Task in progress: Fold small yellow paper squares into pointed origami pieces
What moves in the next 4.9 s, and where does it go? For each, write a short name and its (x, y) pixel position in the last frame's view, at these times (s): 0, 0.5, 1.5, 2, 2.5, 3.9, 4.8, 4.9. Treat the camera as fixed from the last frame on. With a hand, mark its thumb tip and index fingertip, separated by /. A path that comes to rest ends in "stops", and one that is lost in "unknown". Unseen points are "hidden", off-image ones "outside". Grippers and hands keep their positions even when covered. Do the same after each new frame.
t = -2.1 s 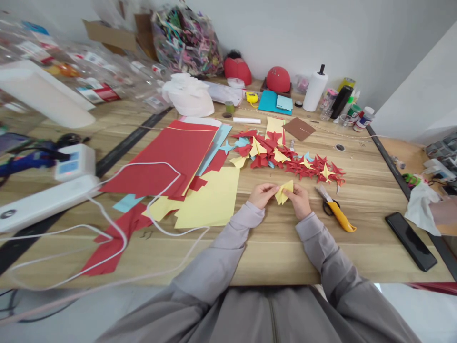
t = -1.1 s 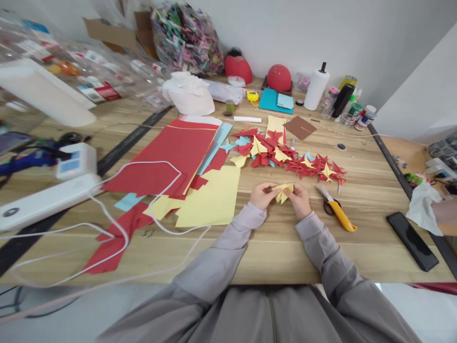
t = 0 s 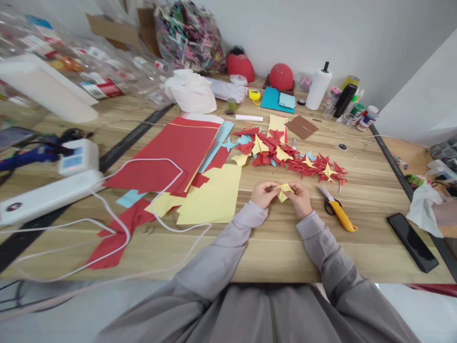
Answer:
right hand: (283, 191)/(285, 187) (284, 191)/(285, 188) (285, 191)/(286, 187) (282, 193)/(283, 189) (280, 194)/(281, 191) (278, 195)/(279, 193) stops

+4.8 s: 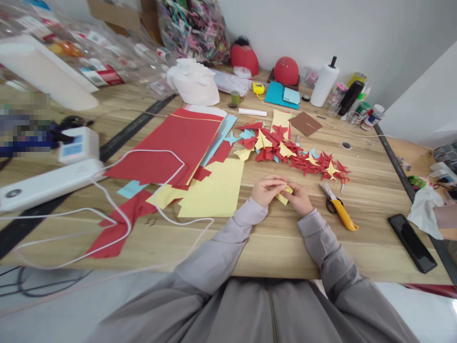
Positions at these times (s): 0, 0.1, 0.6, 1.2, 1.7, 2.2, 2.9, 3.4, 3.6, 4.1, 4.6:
right hand: (281, 192)/(279, 190) (281, 192)/(279, 190) (283, 190)/(285, 188) (283, 190)/(284, 187) (281, 192)/(282, 192) (280, 193)/(279, 192) (282, 192)/(281, 189) (287, 188)/(288, 186) (285, 190)/(286, 187) (281, 192)/(283, 192) (279, 194)/(281, 195)

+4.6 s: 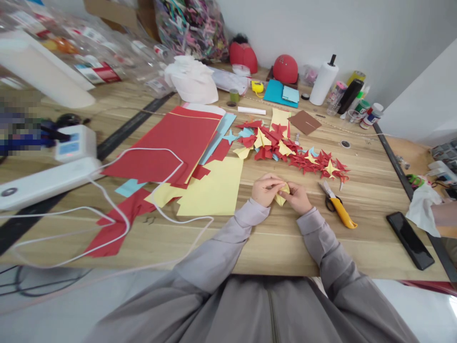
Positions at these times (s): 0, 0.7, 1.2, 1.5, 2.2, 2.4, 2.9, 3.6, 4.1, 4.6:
folded yellow origami paper: (282, 194) (286, 190) (283, 183) (282, 183) (282, 188) (281, 187) (280, 187) (279, 191) (278, 191) (283, 189)
left hand: (284, 184)/(286, 184) (285, 185)/(287, 180) (282, 180)/(278, 176) (283, 181)/(280, 177) (286, 187)/(283, 179) (286, 184)/(283, 180) (285, 184)/(282, 179) (288, 187)/(284, 179) (285, 180)/(282, 183) (282, 179)/(280, 176)
right hand: (278, 193)/(280, 193) (285, 187)/(285, 185) (292, 181)/(286, 182) (289, 182)/(286, 182) (283, 186)/(284, 188) (283, 187)/(283, 188) (284, 187)/(283, 187) (282, 189)/(282, 191) (281, 190)/(282, 193) (287, 185)/(287, 190)

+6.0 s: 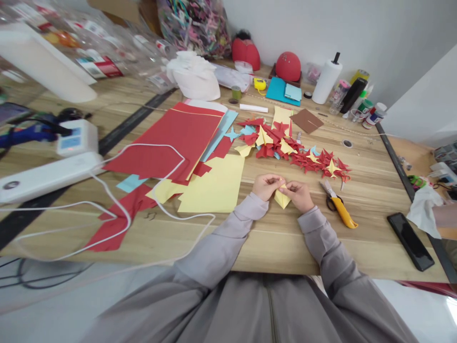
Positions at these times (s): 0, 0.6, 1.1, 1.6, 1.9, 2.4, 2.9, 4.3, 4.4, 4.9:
folded yellow origami paper: (282, 196) (282, 194) (282, 197) (282, 194) (282, 196) (282, 195) (281, 195) (285, 184) stops
left hand: (287, 182)/(284, 180) (281, 174)/(282, 177) (287, 182)/(283, 183) (282, 174)/(283, 181) (288, 182)/(283, 182) (283, 176)/(285, 178) (285, 177)/(283, 182) (285, 182)/(282, 179) (287, 183)/(283, 176) (284, 180)/(282, 175)
right hand: (280, 190)/(283, 192) (280, 190)/(283, 193) (279, 191)/(282, 194) (280, 190)/(283, 194) (280, 191)/(283, 194) (281, 189)/(283, 193) (279, 191)/(282, 193) (289, 182)/(287, 181) (287, 183)/(288, 180) (286, 182)/(287, 184)

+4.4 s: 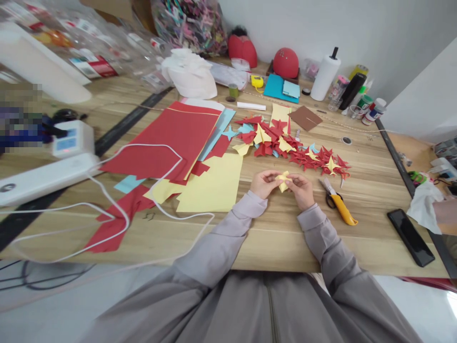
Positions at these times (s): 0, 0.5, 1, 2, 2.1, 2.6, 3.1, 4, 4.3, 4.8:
left hand: (285, 181)/(282, 174) (283, 178)/(281, 173) (285, 181)/(282, 174) (289, 189)/(287, 176) (289, 189)/(287, 176) (291, 191)/(289, 178) (289, 187)/(286, 174) (288, 186)/(284, 174) (289, 188)/(286, 175) (286, 182)/(282, 170)
right hand: (285, 181)/(287, 178) (285, 180)/(286, 182) stops

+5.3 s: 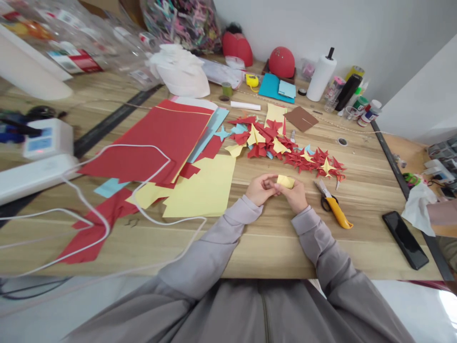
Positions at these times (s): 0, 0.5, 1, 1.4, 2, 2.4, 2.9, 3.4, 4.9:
left hand: (283, 190)/(279, 177) (285, 194)/(282, 179) (282, 187)/(278, 177) (281, 186)/(275, 174) (285, 195)/(283, 180) (280, 185)/(276, 173) stops
right hand: (277, 184)/(280, 183) (286, 178)/(284, 188) (285, 178)/(284, 185) (286, 177)/(285, 187) (283, 180)/(283, 188) (287, 177)/(286, 184) (288, 176)/(289, 185) (289, 175)/(291, 183) (281, 182)/(279, 175)

